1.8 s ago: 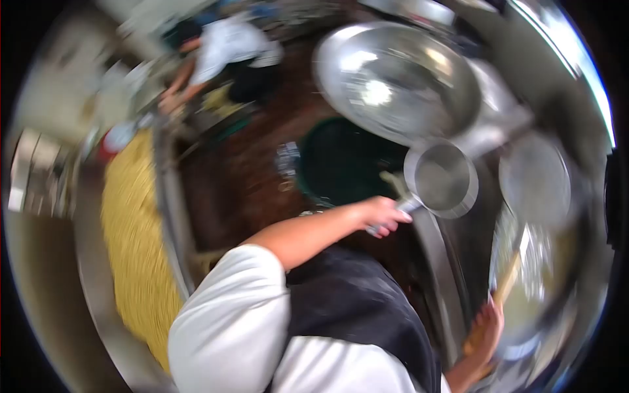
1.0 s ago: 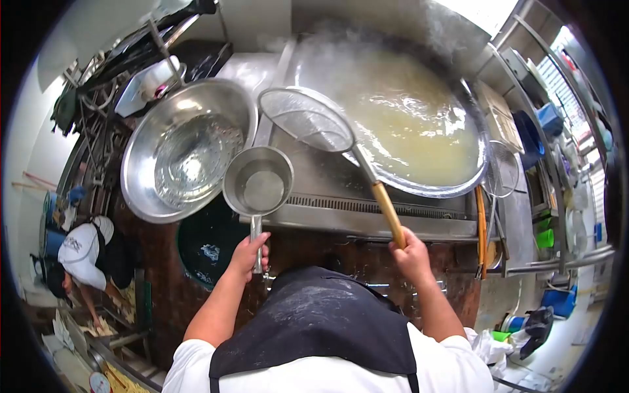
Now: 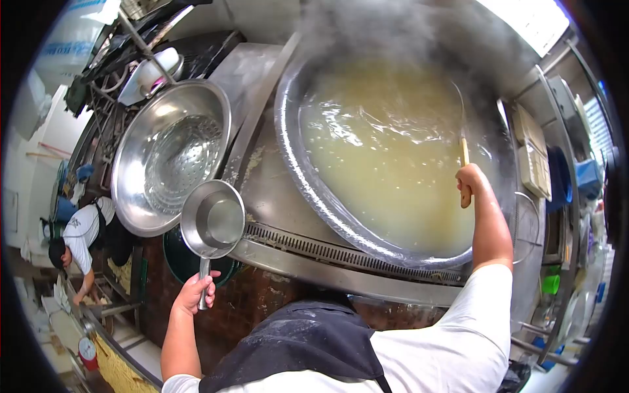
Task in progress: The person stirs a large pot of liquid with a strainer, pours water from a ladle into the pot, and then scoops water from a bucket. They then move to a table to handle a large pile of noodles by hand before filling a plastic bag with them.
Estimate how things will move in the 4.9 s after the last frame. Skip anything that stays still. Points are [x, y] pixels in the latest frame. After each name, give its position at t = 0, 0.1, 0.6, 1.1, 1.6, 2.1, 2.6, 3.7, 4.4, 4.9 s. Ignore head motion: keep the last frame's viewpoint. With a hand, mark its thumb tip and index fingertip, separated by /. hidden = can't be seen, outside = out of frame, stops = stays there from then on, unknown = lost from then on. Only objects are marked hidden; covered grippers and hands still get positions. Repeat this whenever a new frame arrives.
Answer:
steel ladle (dipper): [213, 220] [213, 220] [211, 223] [201, 238] [169, 253] [177, 251] [186, 241] [165, 258] [134, 236] [180, 202]
wire strainer with wooden handle: [460, 128] [448, 123] [370, 154] [299, 242] [286, 232] [501, 218] [465, 188] [305, 257] [272, 268] [259, 267]
left hand: [210, 277]/[216, 275] [210, 277]/[217, 275] [211, 281]/[217, 277] [204, 293]/[206, 284] [176, 309]/[178, 297] [184, 313]/[185, 302] [198, 313]/[197, 301] [167, 313]/[169, 302] [146, 290]/[150, 277] [180, 246]/[182, 236]
right hand: [460, 177]/[459, 179] [448, 168]/[448, 171] [388, 219]/[389, 218] [309, 341]/[317, 327] [318, 357]/[330, 348] [450, 299]/[454, 298] [461, 237]/[460, 241] [303, 367]/[314, 352] [312, 374]/[323, 362] [306, 372]/[320, 364]

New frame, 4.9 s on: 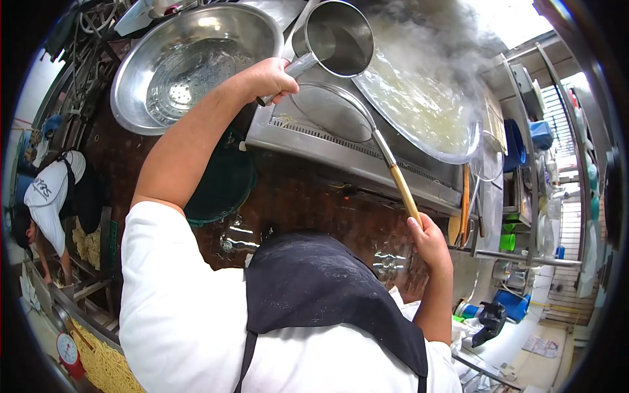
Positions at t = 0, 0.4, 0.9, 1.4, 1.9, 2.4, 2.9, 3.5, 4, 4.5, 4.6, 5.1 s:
steel ladle (dipper): [332, 41] [352, 52] [324, 40] [308, 50] [334, 53] [335, 24] [315, 111] [237, 237] [198, 188] [193, 174] [204, 174] [207, 184]
wire strainer with wooden handle: [354, 126] [353, 127] [348, 129] [340, 130] [335, 127] [337, 126] [493, 146] [472, 162] [481, 167] [486, 165] stops
left hand: [296, 89]/[293, 84] [309, 90]/[308, 80] [283, 81]/[282, 73] [264, 98]/[262, 91] [274, 95]/[276, 73] [303, 92]/[296, 80] [323, 188]/[308, 178] [270, 260]/[266, 266] [217, 225]/[214, 229] [208, 209]/[201, 207] [216, 208]/[210, 207] [218, 239]/[213, 236]
right hand: [410, 221]/[411, 218] [406, 227]/[410, 218] [403, 230]/[409, 219] [395, 236]/[403, 220] [394, 237]/[399, 222] [420, 251]/[422, 236] [485, 223]/[483, 216] [451, 191]/[450, 194] [445, 194]/[459, 185] [374, 205]/[378, 202] [363, 205]/[366, 203] [262, 223]/[261, 223]

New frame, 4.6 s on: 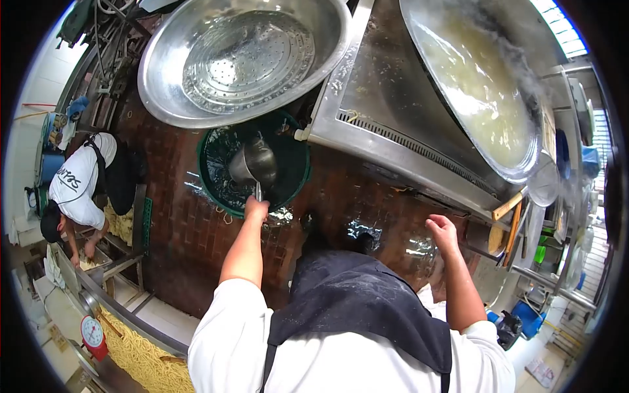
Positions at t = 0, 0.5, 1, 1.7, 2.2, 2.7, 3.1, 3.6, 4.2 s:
steel ladle (dipper): [253, 164] [260, 187] [375, 124] outside outside [444, 3] [448, 16] [447, 17] [436, 30]
left hand: [265, 203]/[259, 201] [272, 250]/[266, 246] [371, 236]/[372, 217] [322, 166]/[294, 154] [356, 110]/[324, 84] [377, 66]/[355, 43] [375, 53]/[377, 56] [357, 68]/[345, 48] [398, 44]/[396, 32]
right hand: [428, 221]/[430, 216] [326, 240]/[323, 236] [346, 206]/[337, 205] outside outside [469, 29]/[473, 37] [478, 47]/[479, 53] [476, 49]/[472, 51] [473, 76]/[467, 62]

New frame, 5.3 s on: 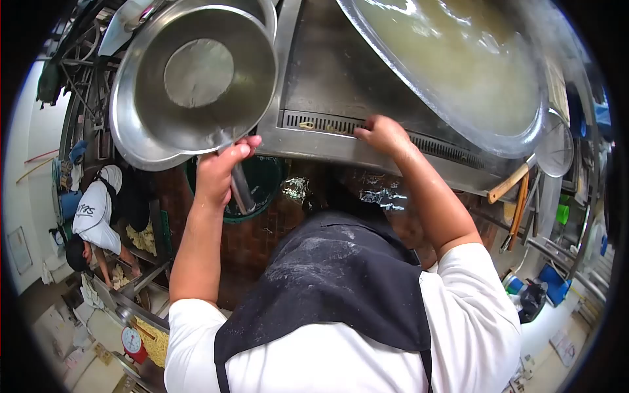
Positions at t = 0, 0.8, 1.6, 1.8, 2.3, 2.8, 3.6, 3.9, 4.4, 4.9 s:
steel ladle (dipper): [206, 83] [262, 90] [503, 102] [484, 92] [466, 95] [405, 64] [284, 40] [247, 64] [189, 237] [207, 190]
left hand: [245, 147]/[248, 133] [318, 155]/[320, 144] [303, 127]/[298, 119] [300, 125]/[299, 117] [307, 111]/[310, 105] unknown
right hand: [353, 127]/[366, 125] [323, 183]/[322, 174] [476, 191]/[483, 181] [469, 186]/[473, 175] [453, 194]/[458, 180] [411, 184]/[417, 165] [311, 183]/[322, 159] [291, 195]/[297, 170] [247, 249]/[240, 233] [352, 207]/[358, 196]

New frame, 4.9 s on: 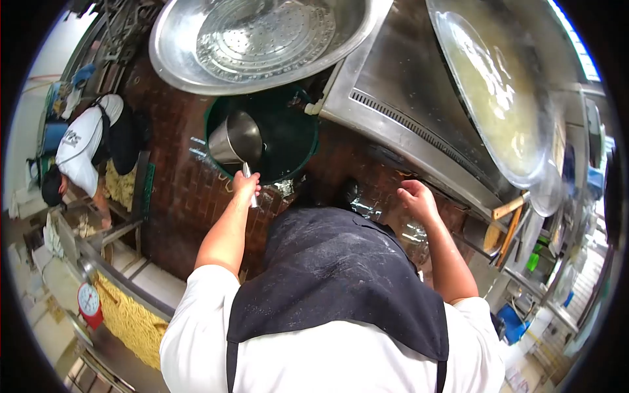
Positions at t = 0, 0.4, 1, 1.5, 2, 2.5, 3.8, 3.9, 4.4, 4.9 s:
steel ladle (dipper): [236, 140] [259, 140] [206, 130] outside outside [400, 47] [228, 81] [219, 84] [153, 157] [212, 143]
left hand: [259, 173]/[253, 174] [276, 169]/[272, 170] [216, 218]/[218, 207] [314, 41]/[300, 40] [377, 49]/[363, 45] [376, 123]/[356, 111] [243, 184]/[240, 170] [236, 185]/[234, 171] [194, 224]/[192, 214] unknown
right hand: [397, 190]/[400, 183] [371, 204]/[377, 194] [361, 186]/[363, 172] [417, 181]/[416, 171] [440, 158]/[437, 153] [438, 139]/[442, 144] [422, 102]/[417, 99] [424, 93]/[420, 91] [122, 64]/[169, 67] unknown

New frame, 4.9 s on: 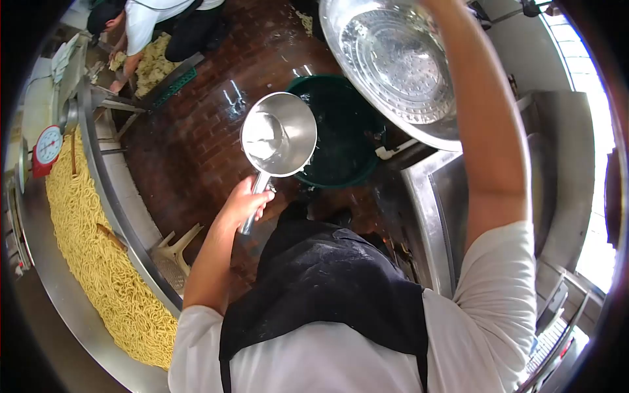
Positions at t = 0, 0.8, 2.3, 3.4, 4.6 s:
steel ladle (dipper): [325, 126] [344, 148] [485, 214] [310, 135] [393, 186]

